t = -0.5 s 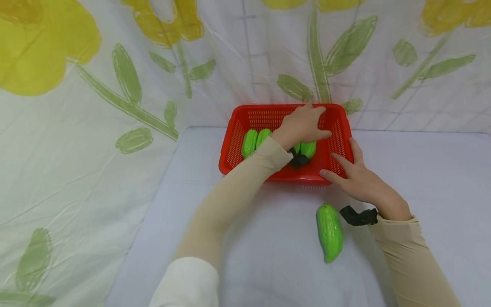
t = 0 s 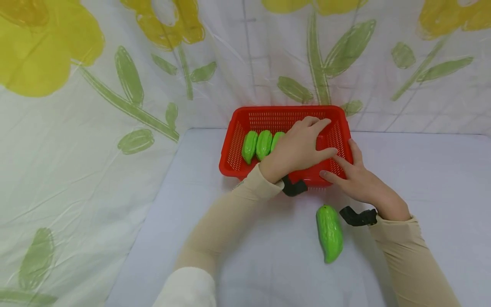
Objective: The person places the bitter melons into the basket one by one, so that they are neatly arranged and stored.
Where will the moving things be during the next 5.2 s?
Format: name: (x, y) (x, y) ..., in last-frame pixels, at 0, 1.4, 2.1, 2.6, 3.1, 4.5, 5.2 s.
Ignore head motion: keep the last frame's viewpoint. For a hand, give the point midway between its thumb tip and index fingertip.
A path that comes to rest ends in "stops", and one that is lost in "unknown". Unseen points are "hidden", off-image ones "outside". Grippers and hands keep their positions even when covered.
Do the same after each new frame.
green bitter melon: (330, 233) (330, 233) (330, 233) (332, 234) (334, 233) (327, 223) (322, 207)
left hand: (330, 136) (333, 211) (336, 224) (338, 228) (340, 229) (336, 222) (331, 205)

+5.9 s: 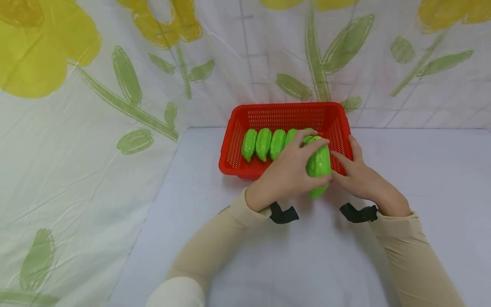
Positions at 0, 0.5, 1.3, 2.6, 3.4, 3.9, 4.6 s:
green bitter melon: (318, 166) (321, 152) (330, 137) (326, 142) stops
left hand: (327, 160) (328, 143) (337, 124) (334, 134) (336, 131) (336, 119) (307, 133)

